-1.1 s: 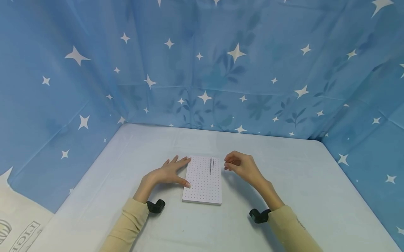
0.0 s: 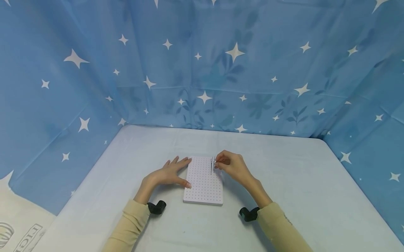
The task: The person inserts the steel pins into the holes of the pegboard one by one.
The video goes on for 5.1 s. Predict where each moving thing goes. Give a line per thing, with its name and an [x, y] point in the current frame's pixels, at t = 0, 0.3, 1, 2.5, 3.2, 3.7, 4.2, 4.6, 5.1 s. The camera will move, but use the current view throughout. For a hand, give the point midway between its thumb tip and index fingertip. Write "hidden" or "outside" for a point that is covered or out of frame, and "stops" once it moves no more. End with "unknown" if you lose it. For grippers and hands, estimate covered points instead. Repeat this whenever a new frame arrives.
right hand: [219, 164] [218, 166] [217, 167] [242, 173] [252, 178] [259, 183] [255, 184] [253, 184] [251, 183]

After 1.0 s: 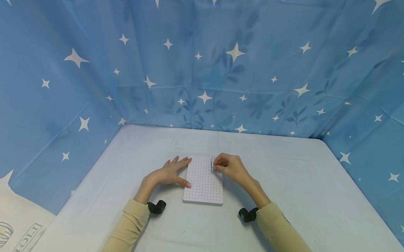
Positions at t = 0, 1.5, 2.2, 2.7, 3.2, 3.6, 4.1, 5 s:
right hand: [217, 167] [242, 173] [252, 178] [259, 183] [255, 184] [253, 184] stops

